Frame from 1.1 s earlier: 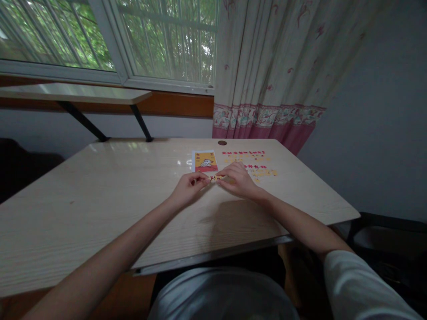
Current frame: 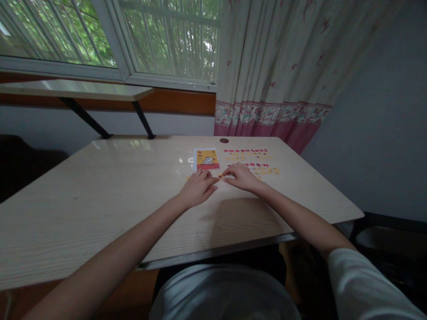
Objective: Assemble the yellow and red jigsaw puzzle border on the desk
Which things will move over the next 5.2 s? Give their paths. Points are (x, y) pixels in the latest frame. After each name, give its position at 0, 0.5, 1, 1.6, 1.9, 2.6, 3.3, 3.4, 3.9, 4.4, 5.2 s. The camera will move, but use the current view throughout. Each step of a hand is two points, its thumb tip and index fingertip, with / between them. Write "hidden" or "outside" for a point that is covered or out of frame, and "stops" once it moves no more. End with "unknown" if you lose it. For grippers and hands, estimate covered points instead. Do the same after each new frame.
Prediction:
yellow edge puzzle piece: hidden hidden hidden hidden hidden hidden hidden hidden (271, 158) (272, 161) (215, 174)
left hand: (216, 187)/(219, 180) (217, 187)/(219, 180) (216, 187)/(219, 180) (216, 187)/(219, 180) (216, 187)/(220, 180) (185, 172)/(187, 170) (183, 172)/(183, 173) (183, 172)/(183, 173) (183, 172)/(183, 173) (183, 173)/(183, 173) (208, 176)/(210, 179)
right hand: (224, 179)/(223, 176) (224, 179)/(223, 179) (224, 175)/(223, 175) (222, 177)/(221, 177) (222, 177)/(221, 177) (222, 177)/(221, 177) (236, 165)/(235, 166) (251, 159)/(249, 161) (271, 160)/(272, 158) (272, 161)/(273, 161) (217, 172)/(219, 170)

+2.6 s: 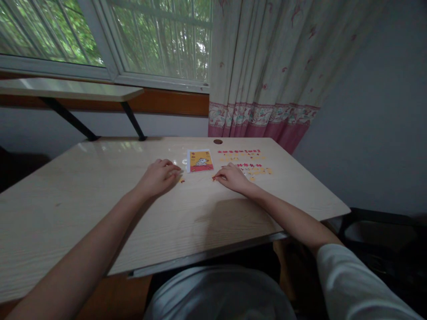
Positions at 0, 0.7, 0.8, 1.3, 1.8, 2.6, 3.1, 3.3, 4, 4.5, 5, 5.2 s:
yellow edge puzzle piece: hidden hidden hidden (264, 159) (265, 161) (208, 175) (204, 176) (204, 176) (204, 177) (188, 178) stops
left hand: (178, 174)/(180, 171) (176, 174)/(176, 175) (176, 174)/(176, 175) (176, 174)/(176, 175) (176, 175)/(176, 175) (201, 178)/(203, 180) (200, 177)/(201, 181) (200, 178)/(200, 181) (177, 177)/(180, 178) (180, 180)/(181, 180) stops
right hand: (216, 178)/(215, 178) (230, 166)/(229, 167) (244, 160)/(243, 161) (265, 160)/(265, 159) (265, 161)/(266, 161) (210, 173)/(212, 171) (206, 180)/(206, 175) (206, 181)/(206, 176) (205, 179)/(206, 177) (191, 179)/(191, 178) stops

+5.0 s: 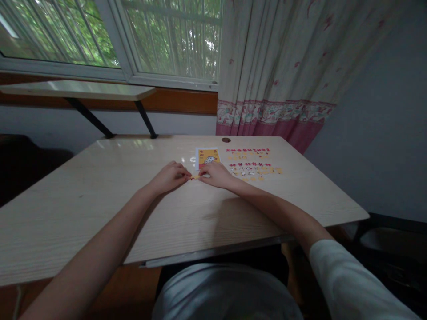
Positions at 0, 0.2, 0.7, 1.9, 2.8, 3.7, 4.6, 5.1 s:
right hand: (199, 178)/(199, 176) (199, 178)/(199, 176) (198, 178)/(200, 176) (201, 178)/(197, 180) (202, 178)/(197, 180) (228, 155)/(224, 156) (247, 155)/(244, 154) (246, 154)/(243, 151)

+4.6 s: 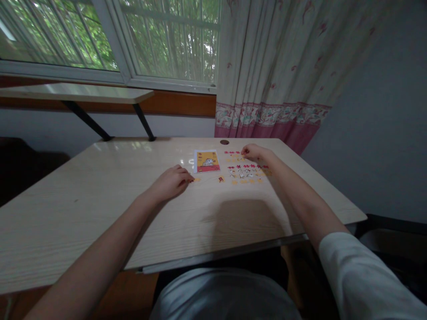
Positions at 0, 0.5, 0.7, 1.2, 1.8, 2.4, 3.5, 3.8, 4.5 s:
plain yellow puzzle piece: (244, 156) (243, 156) (237, 156) (217, 178) stops
left hand: (188, 180)/(194, 182) (188, 181)/(194, 182) (192, 180)/(199, 180) (212, 182)/(213, 183) (212, 179)/(211, 181) (210, 178)/(211, 178) stops
right hand: (245, 157)/(242, 156) (245, 156)/(242, 154) (237, 156)/(235, 154) (217, 179)/(220, 176) (215, 178)/(217, 176) (218, 177)/(217, 177) (225, 178)/(222, 179) stops

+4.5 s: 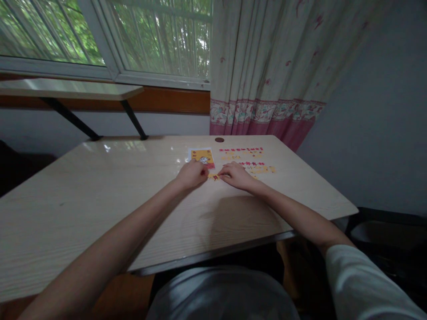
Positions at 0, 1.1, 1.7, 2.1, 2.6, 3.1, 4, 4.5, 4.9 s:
plain yellow puzzle piece: (211, 176) (214, 177) (247, 153) (254, 154) (252, 155) (252, 155) hidden hidden hidden
yellow puzzle piece: hidden hidden hidden hidden (261, 158) (260, 157) (216, 170) (208, 172) (209, 175)
left hand: (205, 174)/(205, 178) (202, 176)/(203, 178) (183, 168)/(185, 169) (184, 169)/(187, 170) (184, 170)/(187, 171) (184, 171)/(187, 172) (206, 179)/(208, 181) (206, 175)/(204, 179) (205, 177)/(203, 181)
right hand: (220, 176)/(217, 177) (216, 176)/(217, 176) (249, 155)/(249, 155) (257, 155)/(255, 154) (261, 159)/(261, 158) (261, 159)/(261, 157) (215, 170)/(217, 169) (212, 172)/(209, 169) (212, 175)/(212, 175)

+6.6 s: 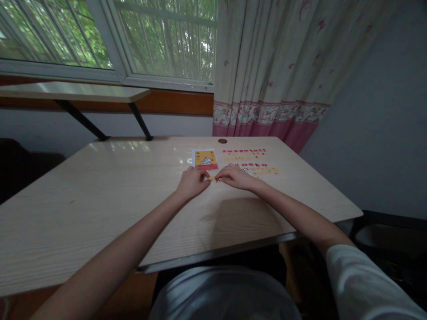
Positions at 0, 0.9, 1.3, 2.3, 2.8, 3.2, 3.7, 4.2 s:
left hand: (209, 180)/(208, 179) (205, 180)/(210, 180) (200, 179)/(205, 177) (192, 179)/(192, 179) stops
right hand: (221, 179)/(214, 180) (220, 179)/(214, 177) (219, 180)/(215, 180) (219, 179)/(216, 179) (219, 179)/(216, 179) (232, 160)/(228, 159) (229, 160)/(223, 159) (229, 161)/(226, 161)

